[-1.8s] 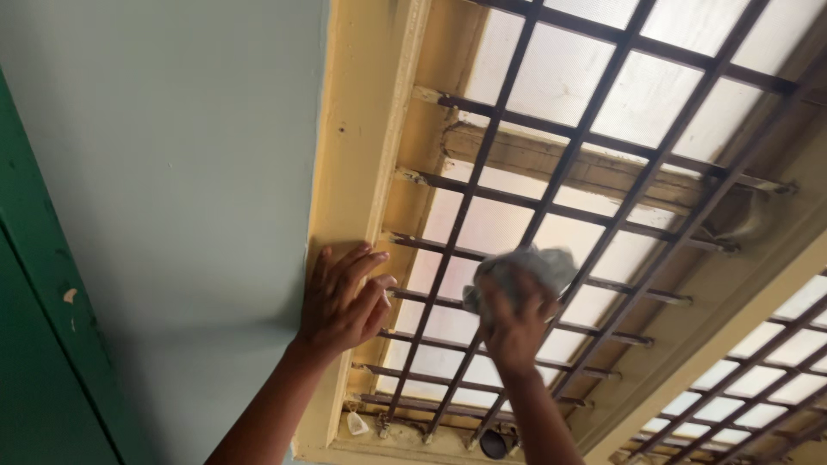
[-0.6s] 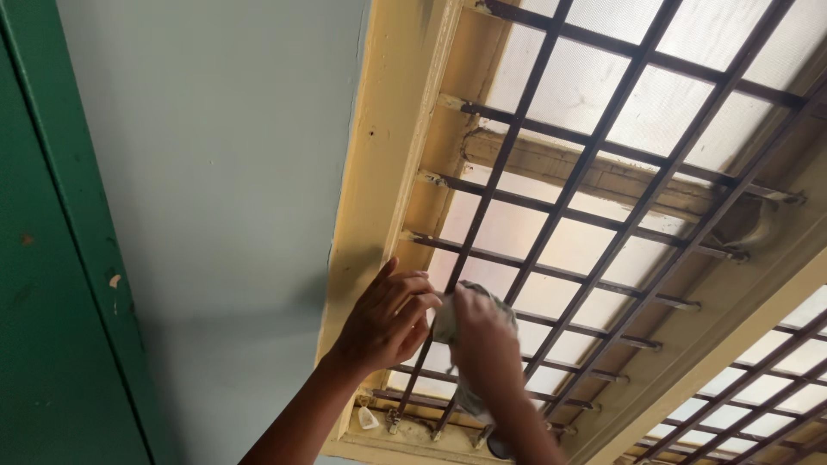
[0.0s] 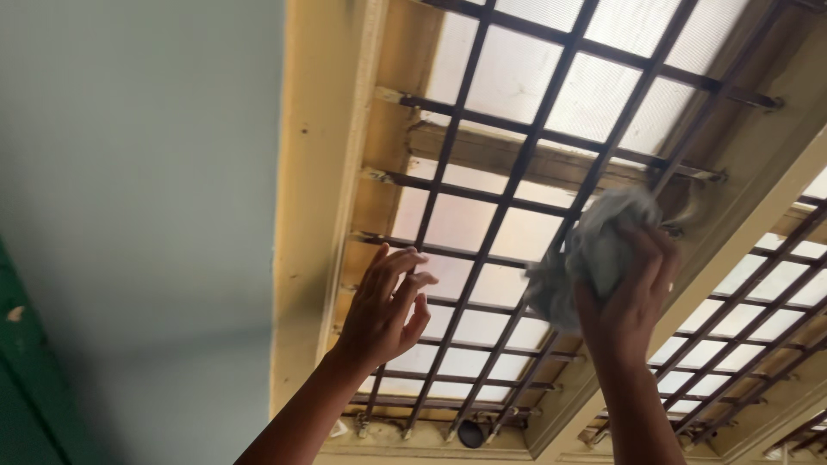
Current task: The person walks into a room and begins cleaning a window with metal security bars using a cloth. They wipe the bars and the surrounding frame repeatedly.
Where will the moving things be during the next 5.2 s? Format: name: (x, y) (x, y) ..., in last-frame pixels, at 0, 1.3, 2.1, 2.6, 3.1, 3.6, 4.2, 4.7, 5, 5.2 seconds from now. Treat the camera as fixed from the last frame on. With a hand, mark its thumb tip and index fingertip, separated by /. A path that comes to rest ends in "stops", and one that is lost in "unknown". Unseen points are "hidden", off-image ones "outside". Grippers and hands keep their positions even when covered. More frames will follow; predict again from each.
grey cleaning cloth: (597, 256) (497, 334) (506, 289) (462, 387) (439, 313) (429, 425) (463, 353) (415, 455) (438, 436) (442, 428)
left hand: (419, 295)/(429, 281) (393, 284)/(403, 284) (381, 279)/(394, 283) (396, 312)/(405, 312) (365, 352)/(376, 346) (346, 393)/(353, 386) (349, 409)/(357, 405) (356, 418)/(363, 414) (365, 422)/(371, 416) (370, 422)/(373, 415)
right hand: (575, 267)/(616, 226) (457, 326)/(490, 301) (473, 292)/(500, 269) (444, 430)/(434, 406) (405, 337)/(426, 314) (406, 456)/(388, 431) (449, 368)/(462, 339) outside/(410, 448) (428, 454)/(432, 422) (417, 445)/(421, 398)

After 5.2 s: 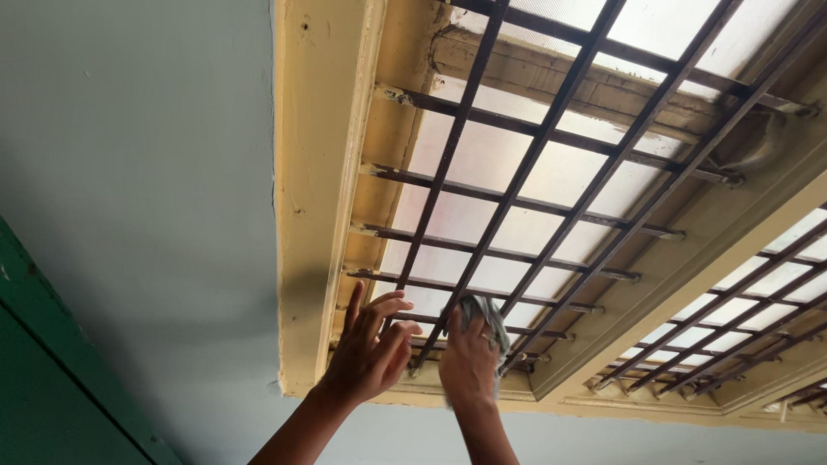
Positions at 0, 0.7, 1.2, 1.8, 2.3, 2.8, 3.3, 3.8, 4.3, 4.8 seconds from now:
grey cleaning cloth: (483, 331) (491, 373) (538, 230) (543, 279) (511, 214) (487, 301) (481, 339) (551, 349) (538, 347) (530, 329)
left hand: (407, 334)/(412, 328) (419, 329)/(426, 324) (372, 247)/(376, 230) (387, 183)/(370, 138) (368, 207)/(358, 161) (372, 210)/(367, 166) (390, 225)/(386, 178) (439, 234)/(435, 178) (454, 234)/(447, 177) (445, 226)/(430, 165)
right hand: (456, 346)/(459, 300) (518, 386)/(538, 339) (492, 230)/(533, 195) (553, 308)/(564, 271) (469, 227)/(479, 191) (490, 336)/(474, 310) (488, 316)/(499, 281) (528, 316)/(534, 286) (521, 370)/(524, 319) (503, 298)/(505, 280)

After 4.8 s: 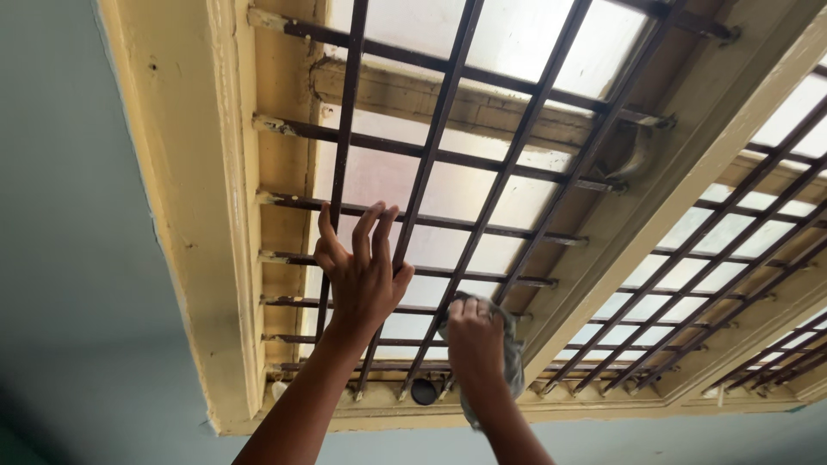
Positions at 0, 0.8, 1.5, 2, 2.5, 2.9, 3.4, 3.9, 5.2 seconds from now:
grey cleaning cloth: (488, 351) (506, 222) (401, 319) (445, 173) (410, 260) (358, 102) (336, 124) (339, 178) (328, 243)
left hand: (406, 262)/(389, 209) (353, 254)/(346, 200) (320, 223)/(309, 162) (333, 243)/(323, 184) (316, 254)/(311, 203) (221, 183)/(219, 160) (213, 140)/(205, 126) (238, 158)/(227, 131) (195, 184)/(207, 178)
right hand: (462, 325)/(462, 308) (460, 217)/(508, 180) (398, 353)/(393, 328) (408, 195)/(420, 152) (411, 277)/(425, 237) (291, 112)/(343, 61) (298, 151)/(289, 106) (319, 212)/(319, 151) (340, 265)/(310, 216)

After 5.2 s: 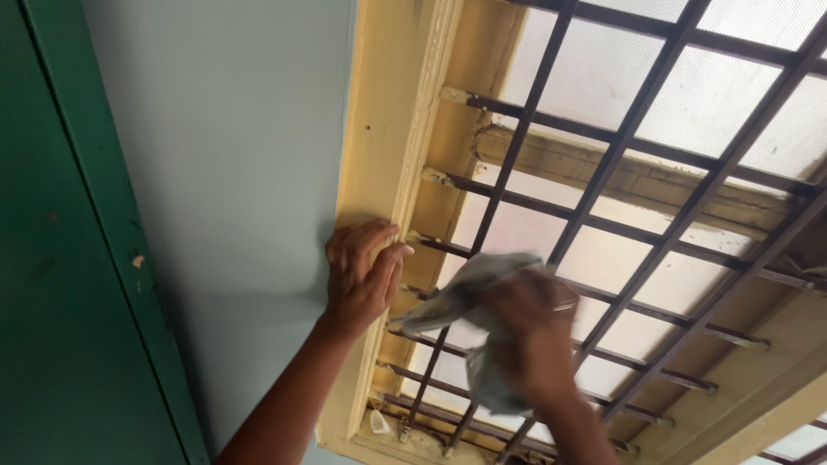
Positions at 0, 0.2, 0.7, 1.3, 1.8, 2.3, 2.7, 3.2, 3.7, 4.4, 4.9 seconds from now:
grey cleaning cloth: (491, 316) (552, 226) (447, 311) (595, 267) (528, 339) (732, 305) (791, 228) (676, 325) outside outside outside
left hand: (399, 250)/(407, 247) (398, 254)/(404, 251) (391, 270)/(393, 271) (412, 284)/(414, 289) (424, 278)/(421, 286) (495, 256)/(490, 236) (542, 204)/(523, 207) (549, 178)/(531, 173) (569, 175)/(547, 151) (572, 171)/(550, 137) (561, 176)/(545, 150)
right hand: (499, 339)/(478, 289) (512, 258)/(517, 202) (416, 331)/(403, 310) (541, 286)/(596, 246) (506, 363)/(494, 335) (701, 305)/(777, 263) (721, 253)/(749, 193) (634, 363)/(621, 338) outside (788, 408)/(782, 349) (784, 278)/(823, 265)

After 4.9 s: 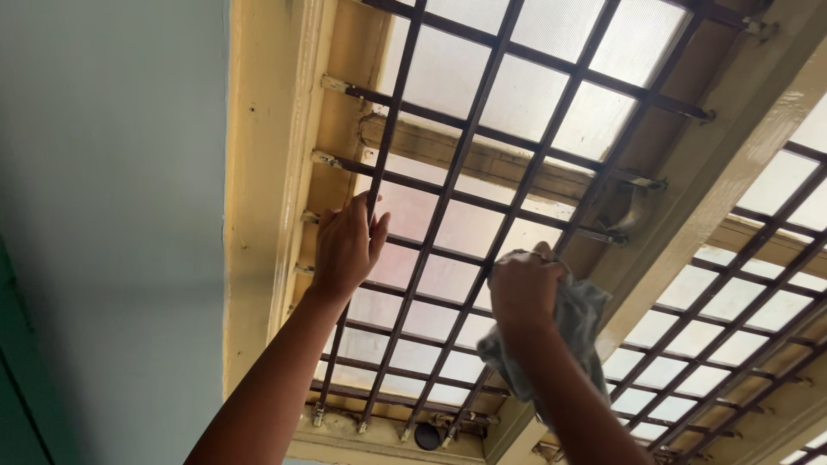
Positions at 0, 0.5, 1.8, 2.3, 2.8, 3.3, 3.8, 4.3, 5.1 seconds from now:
grey cleaning cloth: (556, 325) (528, 377) (603, 353) (557, 257) (488, 357) (492, 310) (446, 323) (415, 316) (413, 295)
left hand: (387, 215)/(377, 197) (380, 214)/(377, 196) (375, 216)/(371, 198) (367, 222)/(364, 205) (362, 229)/(360, 210) (357, 231)/(355, 209) (352, 237)/(344, 212) (350, 233)/(341, 208) (343, 241)/(339, 220)
right hand: (509, 281)/(525, 273) (539, 356)/(532, 329) (597, 310)/(599, 267) (519, 261)/(535, 238) (470, 386)/(480, 354) (447, 291)/(447, 268) (439, 318)/(433, 269) (396, 282)/(410, 245) (363, 288)/(360, 252)

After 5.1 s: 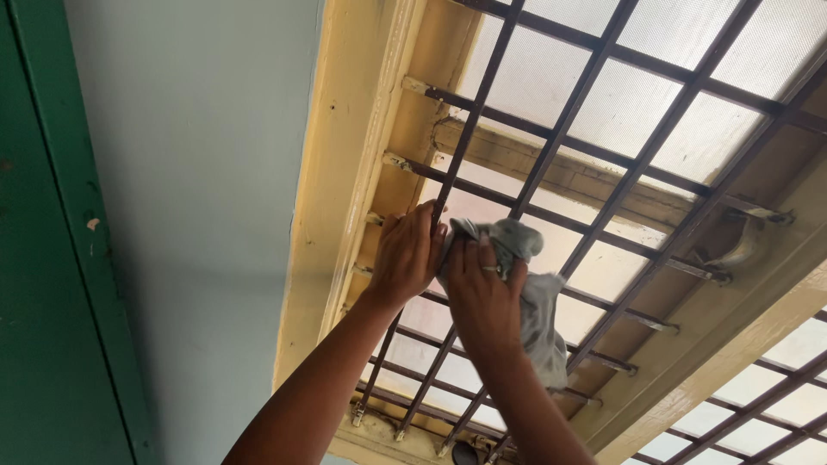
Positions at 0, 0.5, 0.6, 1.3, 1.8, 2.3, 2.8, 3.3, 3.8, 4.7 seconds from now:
grey cleaning cloth: (514, 291) (510, 344) (492, 345) (545, 356) (565, 296) (519, 407) (610, 224) (537, 338) (730, 240) (727, 272)
left hand: (443, 224)/(441, 202) (431, 223)/(431, 202) (431, 225)/(431, 204) (431, 224)/(431, 203) (432, 230)/(431, 209) (449, 224)/(449, 202) (442, 226)/(439, 203) (447, 220)/(445, 195) (452, 212)/(451, 189) (461, 215)/(460, 192)
right hand: (459, 275)/(459, 236) (513, 353)/(507, 313) (491, 341)/(492, 293) (547, 347)/(536, 311) (516, 299)/(529, 275) (512, 444)/(492, 423) (566, 209)/(584, 180) (503, 346)/(501, 319) (666, 231)/(711, 193) (687, 286)/(696, 242)

